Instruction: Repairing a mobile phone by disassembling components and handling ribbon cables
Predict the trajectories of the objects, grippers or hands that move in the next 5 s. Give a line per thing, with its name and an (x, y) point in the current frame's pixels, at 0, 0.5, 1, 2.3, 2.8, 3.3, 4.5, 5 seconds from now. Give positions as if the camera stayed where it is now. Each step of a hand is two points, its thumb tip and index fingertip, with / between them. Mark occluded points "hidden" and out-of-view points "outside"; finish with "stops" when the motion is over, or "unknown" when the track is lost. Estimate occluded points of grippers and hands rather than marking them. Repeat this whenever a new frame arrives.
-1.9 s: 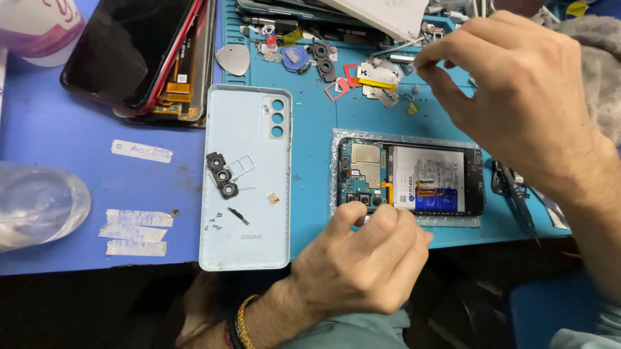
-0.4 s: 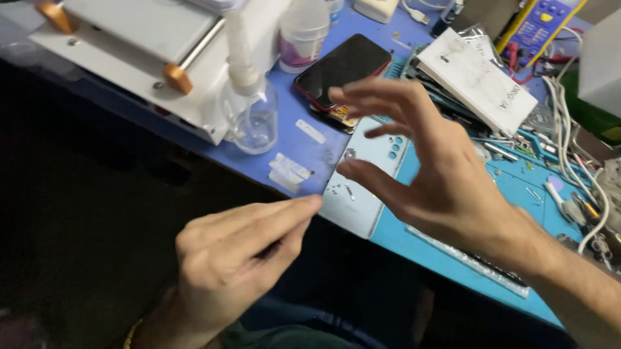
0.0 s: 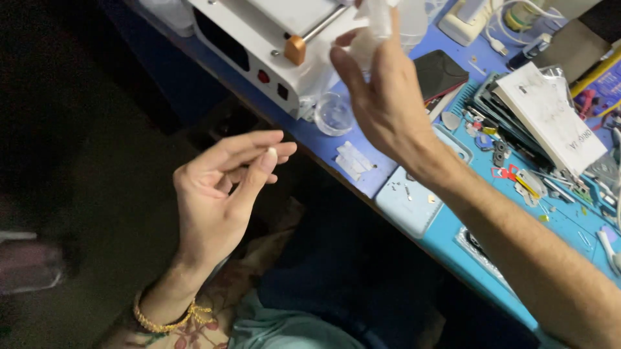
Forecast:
clear plastic spray bottle: (340, 92) (327, 207) (372, 123) (370, 144) (356, 135) (344, 128) stops
left hand: (273, 155)/(281, 136) (253, 162)/(259, 142) (272, 164)/(277, 152) (271, 137)/(273, 126) (295, 177)/(295, 180) (387, 269)/(411, 270) (582, 284)/(578, 290) (581, 298)/(577, 290)
right hand: (334, 51)/(349, 26) (286, 183)/(281, 197) (451, 59)/(435, 64) (408, 89)/(369, 110) (436, 68)/(419, 77) outside outside outside

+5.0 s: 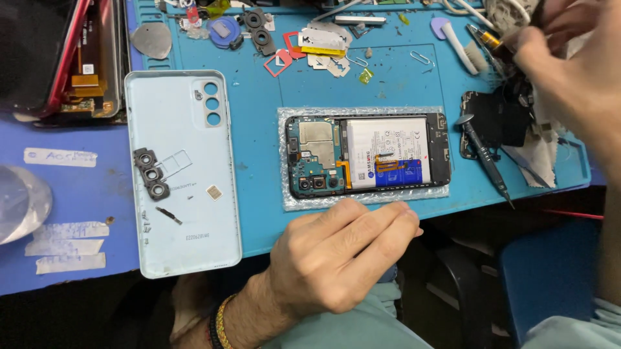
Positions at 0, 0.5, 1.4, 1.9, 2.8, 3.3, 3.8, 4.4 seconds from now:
orange ribbon flex cable: (391, 164) (391, 164) (391, 164) (386, 164) (351, 229) (344, 229) (349, 226) (349, 227)
curved metal tweezers: hidden hidden (419, 207) (511, 169) (473, 206) (390, 216) (376, 213) (369, 213)
small white cotton wad: hidden hidden hidden (489, 168) (453, 207) (369, 216) (357, 215) (352, 216)
left hand: (416, 227)/(408, 216) (377, 224)/(394, 209) (396, 212)/(391, 204) (412, 184)/(389, 174) (315, 219)/(328, 240) (327, 261)/(319, 236) (317, 248)/(315, 228) (322, 238)/(316, 232)
right hand: (520, 31)/(536, 25) (567, 188)/(520, 160) (431, 205)/(428, 192) (516, 168)/(500, 165) (484, 206)/(475, 193) (408, 200)/(398, 207) (403, 205)/(382, 208) (396, 199)/(375, 207)

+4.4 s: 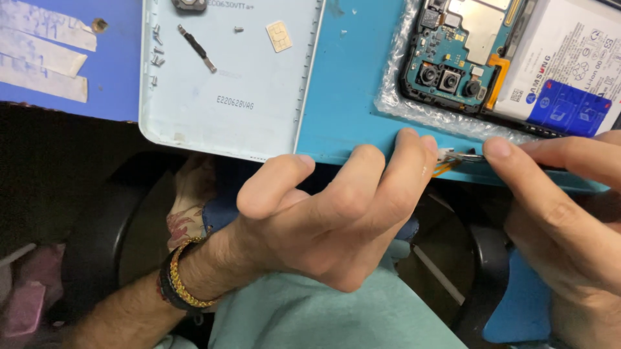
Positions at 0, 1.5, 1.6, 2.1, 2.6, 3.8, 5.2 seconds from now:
orange ribbon flex cable: (443, 167) (445, 163) (445, 163) (442, 168) (443, 172) (446, 178) (472, 181)
curved metal tweezers: (473, 157) (484, 157) (497, 165) (475, 159) (472, 164) (461, 171) (515, 190)
small white cotton wad: (443, 154) (455, 153) (465, 157) (444, 156) (443, 157) (433, 164) (484, 180)
left hand: (437, 168)/(424, 156) (418, 186)/(411, 175) (419, 184)/(412, 174) (406, 192)/(411, 173) (410, 197)/(414, 171) (412, 202)/(416, 179) (428, 176)/(423, 199)
right hand: (528, 150)/(490, 152) (535, 155)/(501, 156) (528, 159)/(520, 157) (539, 162)/(489, 155) (534, 168)/(490, 154) (521, 179)/(485, 153) (544, 184)/(538, 183)

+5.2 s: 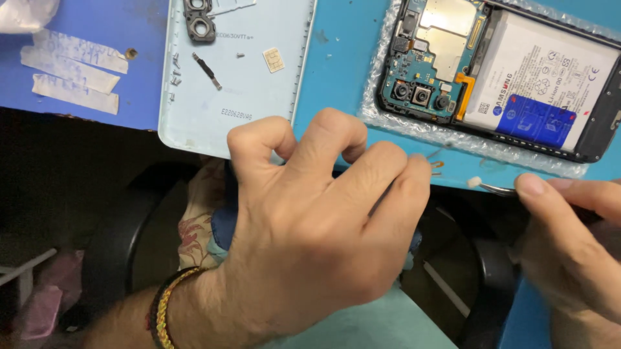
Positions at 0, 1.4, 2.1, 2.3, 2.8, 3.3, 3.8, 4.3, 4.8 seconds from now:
orange ribbon flex cable: (437, 169) (399, 138) (390, 143) (390, 144) (390, 144) (383, 144) (382, 144) (385, 144) (387, 142)
curved metal tweezers: (503, 191) (465, 182) (447, 169) (444, 167) (439, 169) (438, 167) (427, 171) (441, 166) (444, 163)
small white cotton wad: (474, 182) (437, 177) (420, 164) (417, 161) (413, 162) (413, 161) (403, 165) (415, 160) (418, 156)
left hand: (399, 164)/(400, 187) (363, 185)/(390, 148) (378, 185)/(380, 166) (377, 188)/(381, 169) (357, 188)/(373, 168) (342, 193)/(370, 172) (336, 201)/(371, 170) (346, 191)/(367, 174) (352, 181)/(368, 175)
right hand: (530, 185)/(524, 185) (504, 172)/(480, 179) (507, 160)/(462, 163) (499, 158)/(461, 159) (480, 177)/(455, 159) (483, 164)/(451, 159) (480, 178)/(444, 156) (487, 166)/(452, 157) (485, 157)/(455, 161)

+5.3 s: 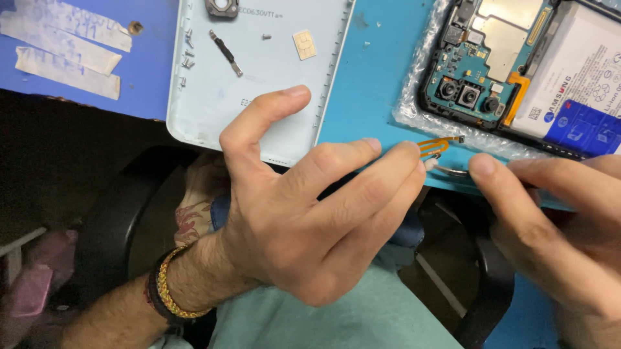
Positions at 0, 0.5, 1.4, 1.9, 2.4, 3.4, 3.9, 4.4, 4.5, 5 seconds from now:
orange ribbon flex cable: (434, 146) (433, 146) (451, 148) (469, 152) (470, 177) (618, 180) (601, 185) (598, 183) (601, 188) outside
curved metal tweezers: (458, 173) (469, 162) (509, 166) (509, 165) (509, 172) (548, 183) (544, 191) (566, 199) (556, 196) (554, 196)
small white cotton wad: (431, 164) (441, 154) (478, 158) (478, 156) (476, 164) (509, 175) (507, 182) (528, 190) (517, 188) (516, 187)
left hand: (385, 201)/(408, 172) (385, 205)/(406, 175) (401, 212)/(431, 167) (452, 181)/(434, 178) (439, 141)/(437, 195) (568, 187)/(582, 188) (556, 196)/(574, 191) (553, 194)/(562, 187) (554, 196)/(568, 192) (568, 206)/(580, 199)
right hand: (515, 183)/(479, 158) (519, 175)/(483, 157) (538, 151)/(528, 161) (554, 147)/(530, 161) (570, 155)/(528, 166) (583, 189)/(587, 170) (569, 207)/(584, 178) (612, 185)/(594, 184) (586, 205)/(585, 182) (588, 194)/(583, 183)

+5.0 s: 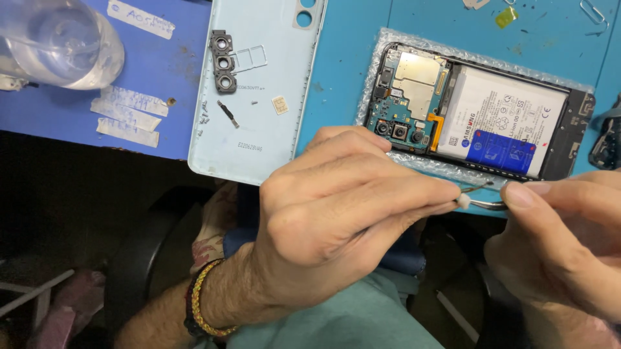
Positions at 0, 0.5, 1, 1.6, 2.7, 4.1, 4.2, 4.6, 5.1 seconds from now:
orange ribbon flex cable: (472, 189) (474, 189) (474, 194) (474, 201) (504, 185) (453, 166) (449, 167) (450, 177) (460, 184)
curved metal tweezers: (492, 206) (500, 209) (496, 214) (489, 217) (507, 218) (510, 219) (536, 199) (520, 194) (509, 195)
small white cotton wad: (464, 201) (472, 206) (468, 210) hidden (472, 220) (480, 220) (506, 199) (489, 189) (478, 192)
left hand: (448, 199)/(448, 193) (454, 200)/(452, 196) (445, 202)/(449, 200) (438, 206)/(451, 203) (446, 189)/(478, 181) (468, 194)/(465, 146) (465, 194)/(461, 131) stops
right hand: (518, 202)/(508, 193) (527, 201)/(519, 194) (537, 205)/(515, 209) (539, 211)/(523, 213) (555, 211)/(534, 200) (529, 210)/(533, 201) (584, 180)/(558, 183) (557, 191)/(548, 177) (559, 180)/(532, 179)

